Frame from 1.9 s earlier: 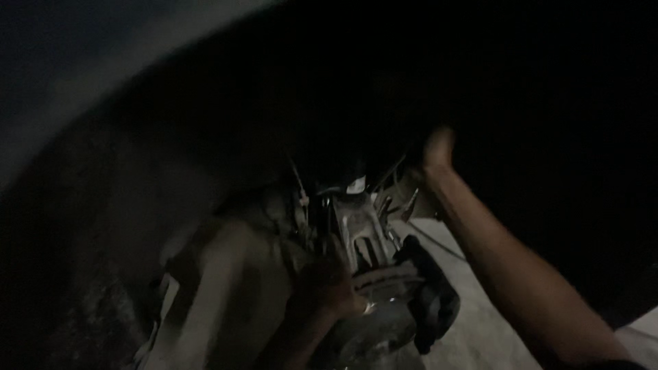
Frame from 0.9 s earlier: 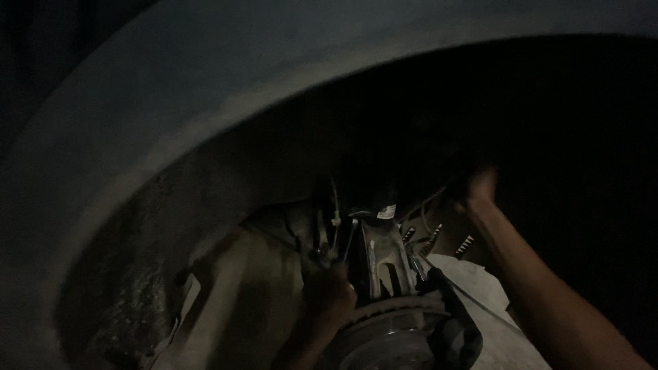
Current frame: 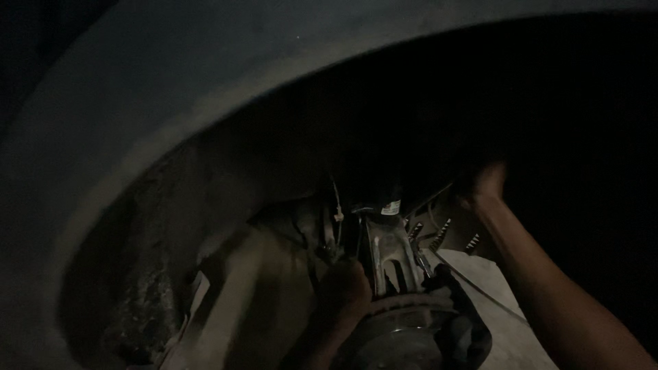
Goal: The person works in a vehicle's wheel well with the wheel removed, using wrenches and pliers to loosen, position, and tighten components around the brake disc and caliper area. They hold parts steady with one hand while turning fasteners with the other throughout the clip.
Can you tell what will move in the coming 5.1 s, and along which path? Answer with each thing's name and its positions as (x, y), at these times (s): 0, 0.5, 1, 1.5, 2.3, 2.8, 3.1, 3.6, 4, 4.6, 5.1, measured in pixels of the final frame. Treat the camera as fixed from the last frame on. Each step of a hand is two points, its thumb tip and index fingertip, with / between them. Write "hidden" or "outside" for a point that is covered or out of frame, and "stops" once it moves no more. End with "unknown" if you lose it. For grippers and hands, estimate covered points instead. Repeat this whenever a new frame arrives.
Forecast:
long-handled ratchet wrench: (442, 191) (434, 193) (449, 227) (437, 252) (469, 213) (475, 185) (453, 187) (434, 191) (445, 246) (462, 248) (452, 212)
slim metal spanner: (359, 244) (358, 249) (354, 250) (356, 249) (356, 244) (355, 245) (353, 247) (353, 249) (351, 249) (352, 247) (344, 254)
left hand: (361, 275)/(356, 278) (409, 305)/(366, 288) (372, 289)/(351, 286) (391, 297)/(352, 257) (388, 321)/(358, 253) (384, 325)/(352, 308) (383, 328)/(353, 309) (377, 326)/(349, 306) (379, 331)/(347, 303) (378, 328)/(343, 307) (369, 331)/(342, 303)
right hand: (489, 143)/(467, 148) (476, 154)/(459, 157) (478, 224)/(479, 244) (485, 261)/(472, 275) (529, 205)/(507, 222) (521, 170)/(500, 169) (494, 169)/(476, 164) (460, 156)/(448, 162) (486, 245)/(472, 264) (523, 249)/(512, 258) (499, 189)/(481, 208)

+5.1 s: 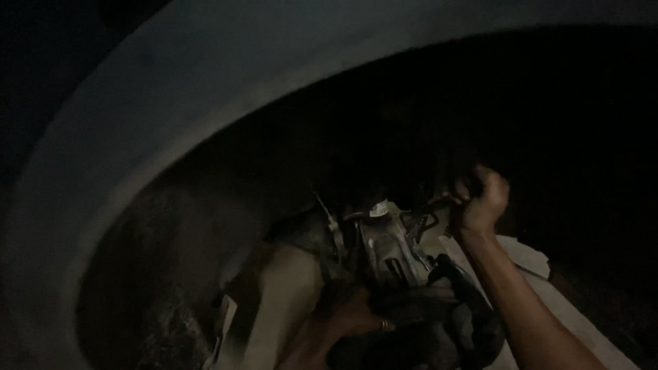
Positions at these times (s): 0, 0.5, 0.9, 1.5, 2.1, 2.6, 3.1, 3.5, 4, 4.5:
long-handled ratchet wrench: (444, 199) (419, 190) (412, 199) (455, 228) (419, 193) (408, 187) (424, 226) (421, 268) (438, 210) (409, 200)
slim metal spanner: (355, 257) (353, 258) (353, 257) (349, 260) (350, 264) (342, 269) stops
left hand: (389, 329)/(363, 304) (388, 332)/(359, 313) (388, 329)/(361, 313) (390, 334)/(366, 303) (380, 339)/(351, 325) (367, 340)/(338, 326) (365, 340)/(331, 326) (367, 340)/(331, 319) (366, 338)/(337, 328) (366, 339)/(329, 316)
right hand: (486, 167)/(473, 190) (440, 156)/(426, 169) (436, 178)/(422, 197) (510, 225)/(496, 242) (448, 148)/(431, 147) (419, 144)/(415, 153) (439, 231)/(425, 241) (442, 286)/(430, 288) (482, 187)/(471, 199) (430, 169)/(416, 179)

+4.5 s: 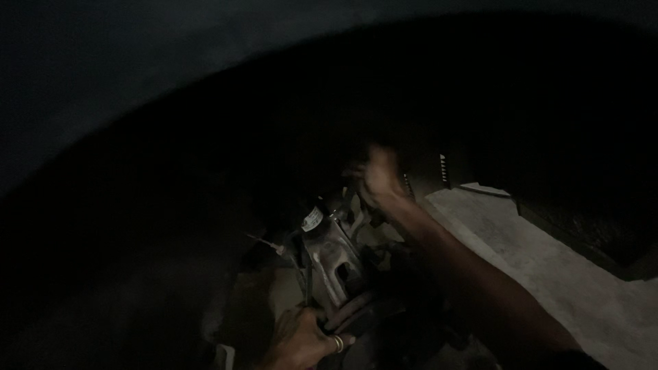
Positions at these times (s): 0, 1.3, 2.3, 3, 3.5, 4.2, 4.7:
long-handled ratchet wrench: (357, 183) (385, 243) (365, 177) (355, 181) (357, 193) (378, 186) (342, 186)
left hand: (351, 341)/(315, 328) (355, 337)/(323, 344) (358, 335)/(328, 341) (358, 337)/(325, 343) (358, 334)/(326, 338) stops
right hand: (365, 145)/(356, 159) (412, 242)/(413, 258) (380, 133)/(364, 139) (371, 139)/(366, 146) (375, 186)/(382, 208) (408, 149)/(410, 166) (345, 149)/(339, 163)

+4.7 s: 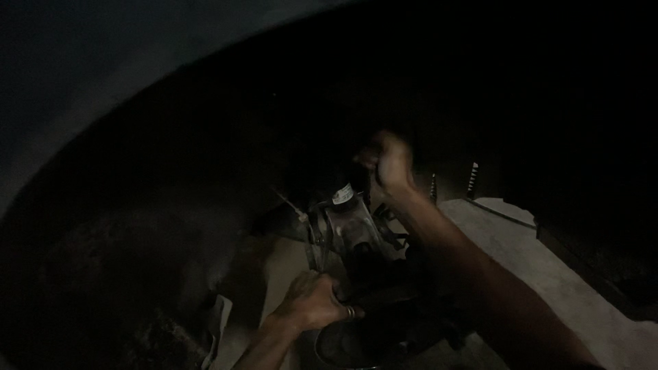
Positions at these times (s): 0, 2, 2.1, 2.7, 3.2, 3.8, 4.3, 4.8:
long-handled ratchet wrench: (373, 173) (373, 153) (373, 148) (372, 152) (365, 158) (377, 186) (396, 246) (425, 185)
right hand: (385, 138)/(376, 150) (397, 94)/(391, 101) (398, 93)/(391, 100) (393, 93)/(387, 98) (385, 99)/(379, 103) (387, 178)/(379, 171) (405, 256)/(399, 238) (425, 186)/(432, 198)

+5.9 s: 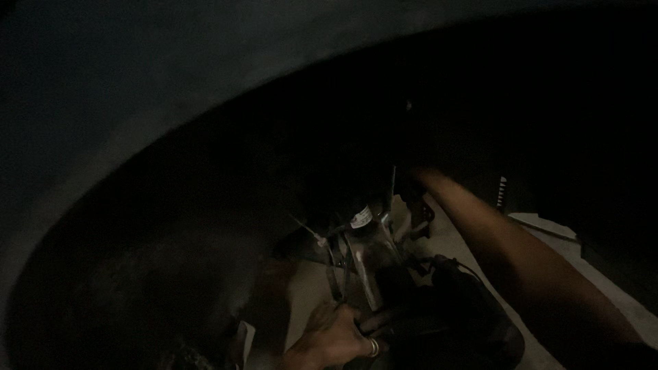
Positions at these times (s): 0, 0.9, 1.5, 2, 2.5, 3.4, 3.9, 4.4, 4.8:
long-handled ratchet wrench: (395, 173) (393, 191) (428, 251) (444, 192) (407, 177) (364, 195) (427, 264) (429, 205) (421, 167)
right hand: (383, 160)/(391, 163) (388, 195)/(399, 203) (437, 265)/(416, 249) (451, 180)/(465, 199) (415, 174)/(425, 183) (369, 195)/(376, 198) (435, 259)/(414, 251) (432, 207)/(436, 215) (438, 161)/(444, 170)

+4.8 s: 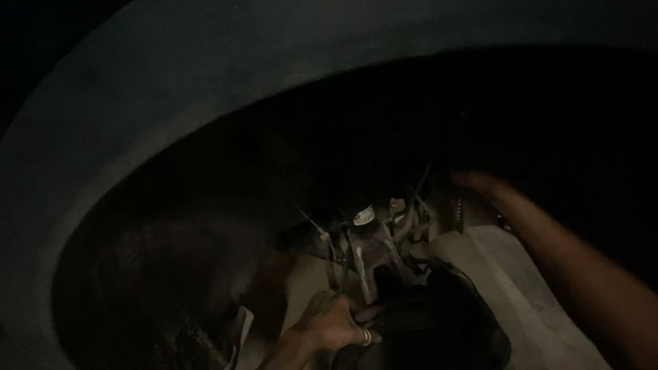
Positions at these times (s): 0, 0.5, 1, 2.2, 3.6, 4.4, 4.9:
long-handled ratchet wrench: (426, 176) (409, 165) (394, 170) (439, 264) (403, 165) (397, 180) (437, 269)
left hand: (372, 343)/(339, 340) (367, 345)/(340, 341) (372, 343)/(347, 329) (380, 339)/(344, 330) (368, 346)/(346, 336) (374, 344)/(341, 335) (377, 340)/(344, 323)
right hand: (443, 171)/(448, 180) (422, 165)/(428, 176) (404, 177)/(408, 186) (442, 266)/(432, 246) (419, 168)/(425, 177) (403, 179)/(413, 187) (437, 272)/(424, 250)

